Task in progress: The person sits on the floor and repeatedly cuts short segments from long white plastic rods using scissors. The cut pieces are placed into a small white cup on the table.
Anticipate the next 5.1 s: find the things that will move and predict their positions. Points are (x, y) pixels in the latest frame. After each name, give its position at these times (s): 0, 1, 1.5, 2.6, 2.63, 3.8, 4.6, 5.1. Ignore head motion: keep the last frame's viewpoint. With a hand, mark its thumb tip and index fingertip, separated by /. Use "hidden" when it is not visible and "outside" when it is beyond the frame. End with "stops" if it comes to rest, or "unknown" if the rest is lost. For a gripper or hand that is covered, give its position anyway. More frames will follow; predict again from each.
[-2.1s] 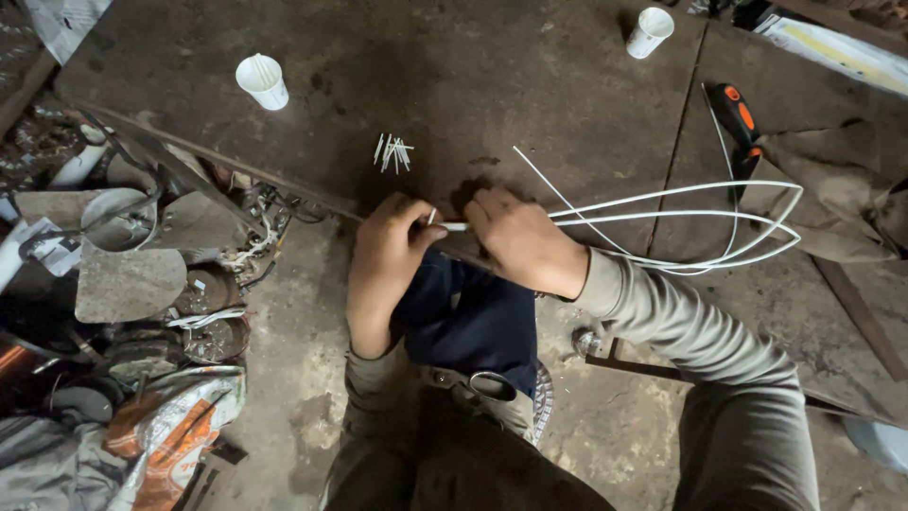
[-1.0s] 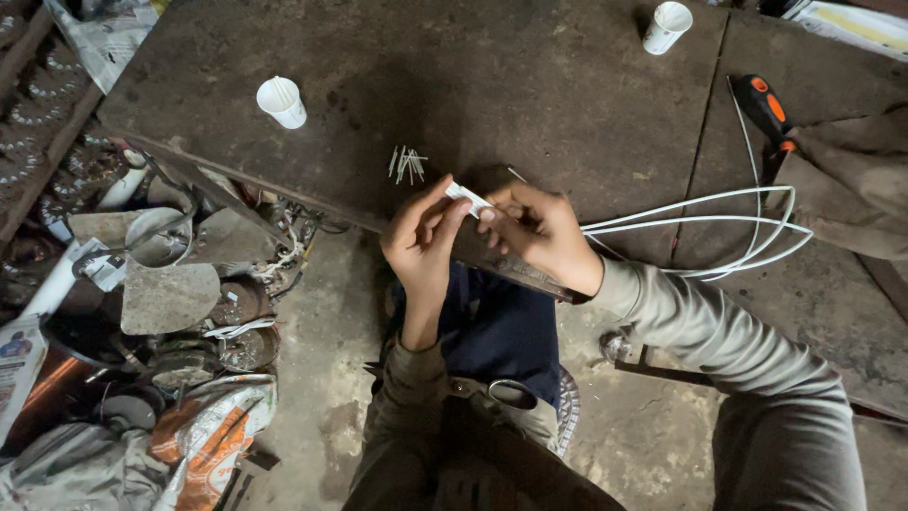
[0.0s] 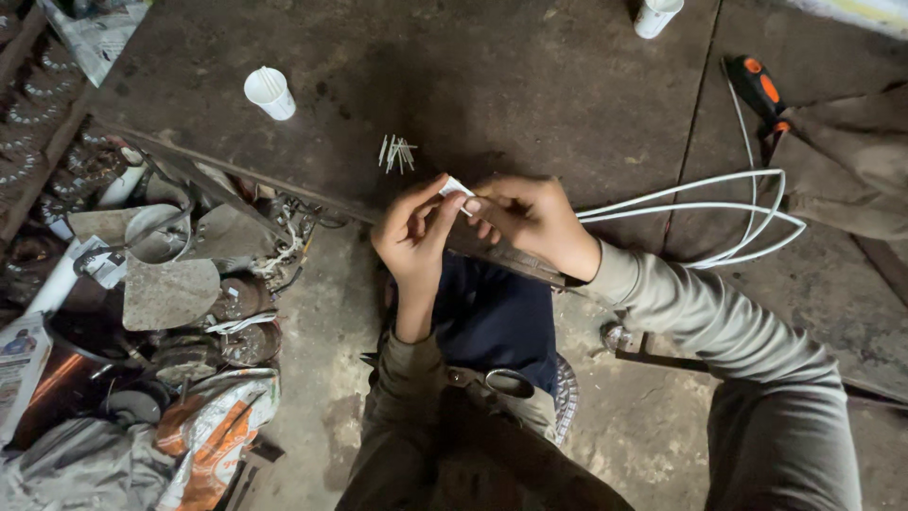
bunch of long white plastic rods: (670, 220) (665, 223) (658, 218) (587, 238) (587, 237) (603, 212) (609, 206) (616, 207)
large metal scissors: (488, 385) (488, 385) (488, 385) (480, 420) (482, 420) (432, 259) stops
left hand: (456, 201)/(441, 179) (456, 199)/(441, 180) (447, 201)/(446, 189) (385, 225)/(388, 217) (385, 225)/(387, 218) (398, 225)/(398, 222) (405, 223)/(402, 224) (407, 219)/(404, 221)
right hand: (477, 207)/(466, 203) (475, 215)/(471, 224) (457, 216)/(451, 197) (484, 436)/(496, 423) (486, 435)/(499, 425) (414, 319)/(419, 263) (412, 320)/(415, 266) (411, 312)/(412, 290)

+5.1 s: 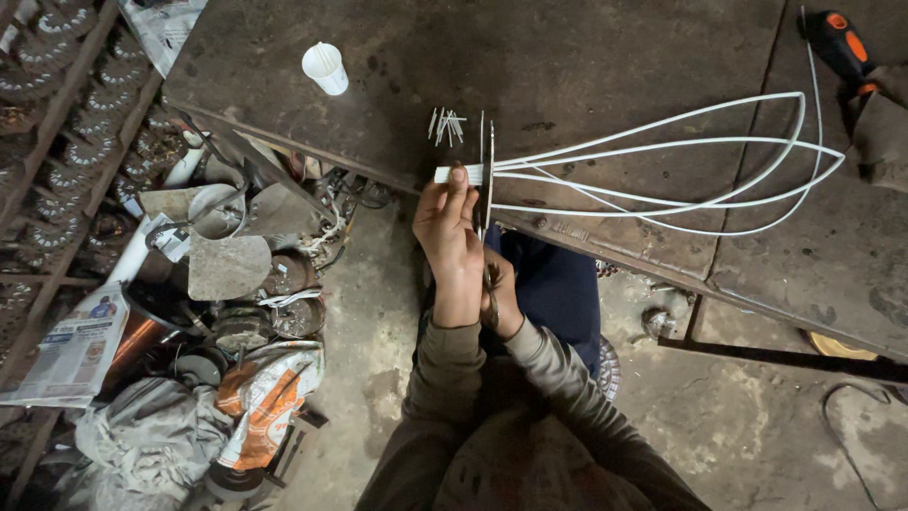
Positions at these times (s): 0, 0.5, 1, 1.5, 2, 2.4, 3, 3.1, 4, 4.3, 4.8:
large metal scissors: (485, 221) (484, 221) (487, 215) (482, 223) (452, 278) (448, 277) (448, 272) (449, 272) (454, 274) (454, 279) (507, 378)
bunch of short white rod pieces: hidden hidden hidden (455, 171) (294, 50) (293, 26) (292, 30) (310, 53) stops
single short white rod piece: hidden hidden hidden hidden hidden hidden hidden (287, 29) (272, 45) (323, 157) (441, 209)
left hand: (457, 177)/(454, 180) (457, 173)/(459, 181) (459, 178)/(459, 186) (453, 169)/(453, 175) (309, 45)/(301, 43) (307, 24)/(296, 34) (307, 31)/(299, 29) (309, 33)/(301, 26) (281, 30)/outside (320, 154)/(302, 113) (457, 228)/(451, 201)
right hand: (457, 275)/(458, 255) (459, 286)/(458, 244) (454, 268)/(457, 250) (453, 277)/(453, 259) (460, 309)/(475, 311) (458, 309)/(472, 310) (458, 306)/(473, 305) (459, 306)/(473, 307) (462, 307)/(476, 307) (473, 316)/(488, 298) (557, 416)/(552, 393)

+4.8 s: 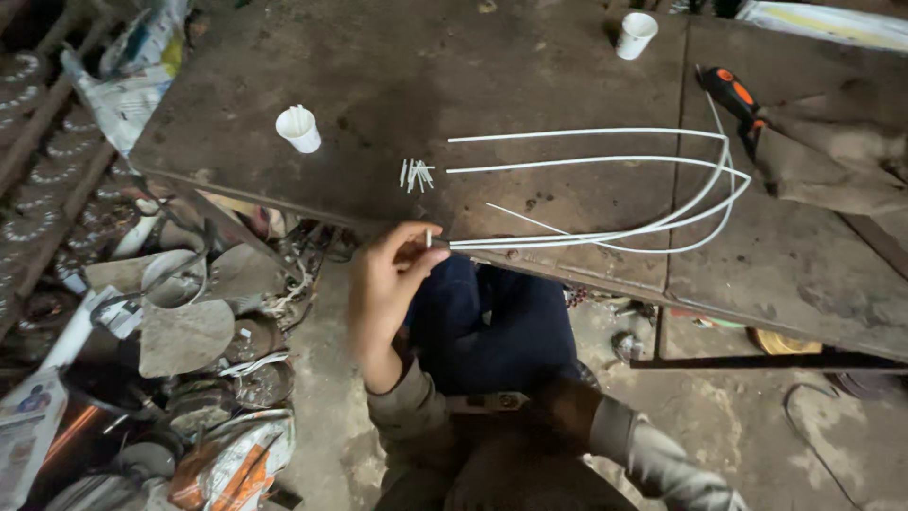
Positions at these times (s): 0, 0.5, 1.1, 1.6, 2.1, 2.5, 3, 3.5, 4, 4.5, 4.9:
bunch of long white plastic rods: (610, 189) (622, 177) (623, 186) (631, 189) (626, 193) (621, 194) (620, 193) (617, 198) stops
large metal scissors: (497, 403) (520, 398) stops
single short white rod piece: (428, 238) (450, 235) (447, 216) (435, 198) hidden hidden hidden hidden hidden hidden hidden
left hand: (445, 254)/(437, 231) (465, 248)/(459, 233) (466, 218)/(458, 207) (459, 194)/(441, 172) (458, 187)/(435, 170) (448, 183)/(427, 169) (442, 187)/(416, 171) (443, 188)/(420, 171) (450, 187)/(431, 169) stops
right hand: (549, 435)/(541, 413) (484, 174)/(492, 111) (497, 176)/(503, 167) (496, 186)/(494, 191) (482, 184)/(484, 183) (480, 179)/(484, 180) (484, 185)/(484, 186) (482, 189)/(484, 190) (476, 190)/(481, 198) (476, 192)/(481, 199) (478, 201)/(482, 205)

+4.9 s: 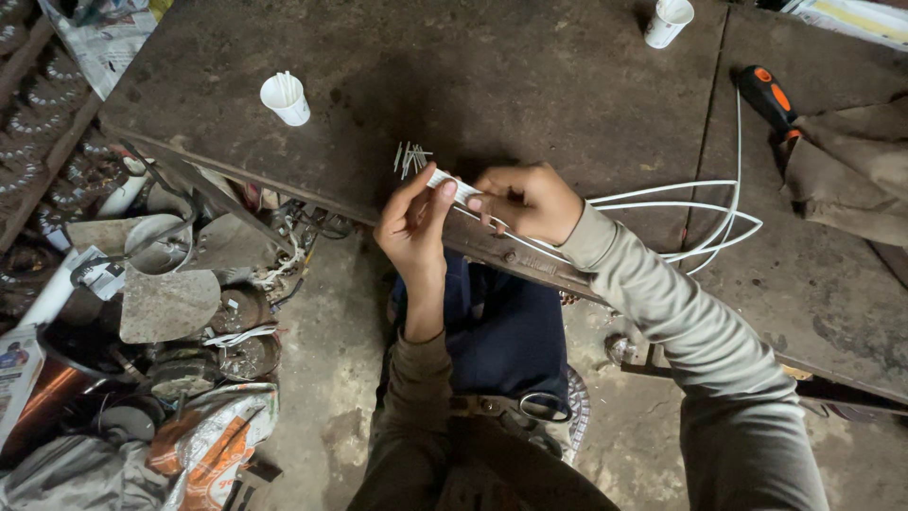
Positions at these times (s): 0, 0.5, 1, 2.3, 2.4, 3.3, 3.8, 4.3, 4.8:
bunch of long white plastic rods: (627, 217) (627, 218) (624, 210) (592, 195) (587, 190) (589, 191) (586, 185) stops
large metal scissors: (504, 409) (504, 409) (504, 409) (519, 436) (512, 420) (457, 276) (454, 244) stops
left hand: (446, 189)/(428, 167) (454, 190)/(435, 169) (453, 193)/(447, 182) (422, 206)/(418, 198) (419, 206)/(416, 204) (423, 212)/(418, 202) stops
right hand: (472, 205)/(477, 209) (472, 201)/(478, 214) (498, 200)/(503, 168) (545, 466)/(554, 456) (526, 457)/(544, 453) (448, 332)/(447, 322) (436, 321)/(431, 261) (423, 308)/(430, 263) (424, 306)/(426, 285)

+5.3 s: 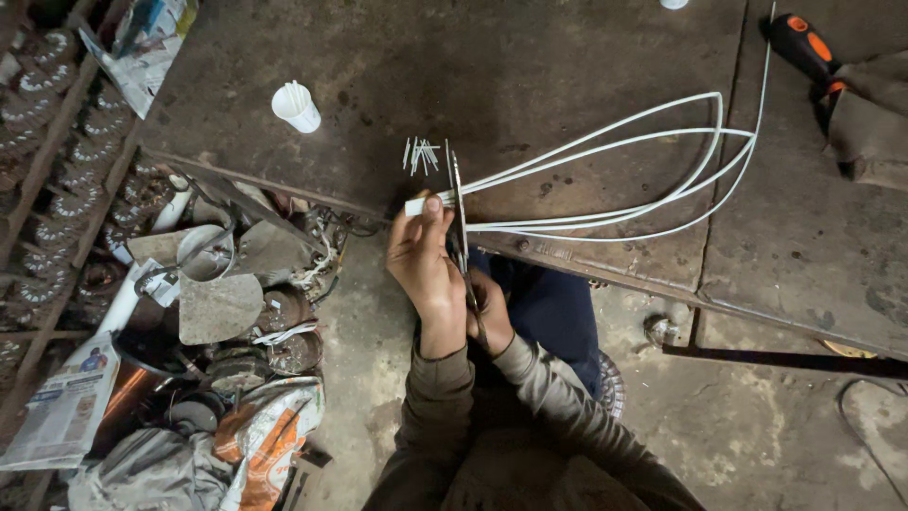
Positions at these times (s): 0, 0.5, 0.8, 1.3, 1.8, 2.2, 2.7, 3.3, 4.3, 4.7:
bunch of long white plastic rods: (603, 168) (609, 168) (616, 157) (616, 157) (616, 157) (616, 157) (616, 157) (629, 145) (603, 175) (596, 172)
large metal scissors: (461, 244) (466, 236) (468, 243) (463, 344) (446, 336) (450, 336) (489, 411) (505, 434) stops
bunch of short white rod pieces: hidden hidden (436, 200) (259, 125) (264, 80) (267, 111) stops
single short white rod piece: hidden hidden hidden hidden hidden (258, 81) (453, 243) (454, 242) (418, 199) (405, 201)
left hand: (432, 207)/(426, 197) (438, 207)/(433, 200) (438, 206)/(434, 200) (278, 123)/(269, 121) (282, 81)/(271, 87) (266, 80)/(267, 72) (465, 257)/(463, 229) (468, 249)/(459, 241) (438, 195)/(423, 190) (412, 195)/(380, 177)
right hand: (443, 301)/(447, 285) (450, 298)/(449, 284) (449, 309)/(449, 296) (471, 366)/(491, 377) (466, 363)/(471, 361) (467, 360)/(475, 363) (561, 437)/(532, 402) (532, 98)/(555, 46) (478, 194)/(485, 188) (476, 178)/(476, 192)

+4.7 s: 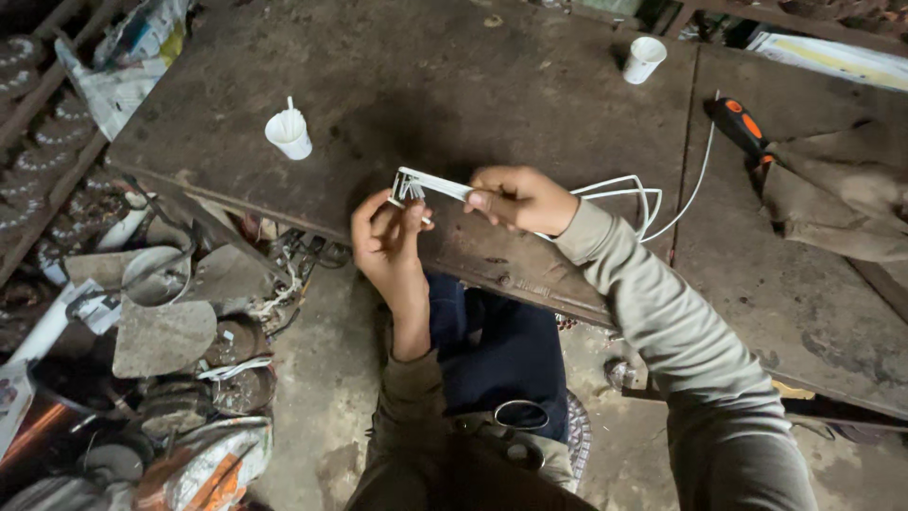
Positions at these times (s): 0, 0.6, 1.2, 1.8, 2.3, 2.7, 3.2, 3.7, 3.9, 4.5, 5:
bunch of long white plastic rods: (567, 206) (555, 215) (558, 208) (553, 221) (552, 224) (552, 229) (547, 229) (548, 235) stops
right hand: (472, 197)/(470, 211) (462, 208)/(462, 217) (460, 207)/(464, 205) (462, 214)/(462, 220) (459, 217)/(456, 223) (464, 219)/(462, 220) (457, 222)/(462, 233) (456, 227)/(465, 243) (456, 226)/(460, 240) (459, 227)/(471, 241) (452, 228)/(458, 239)

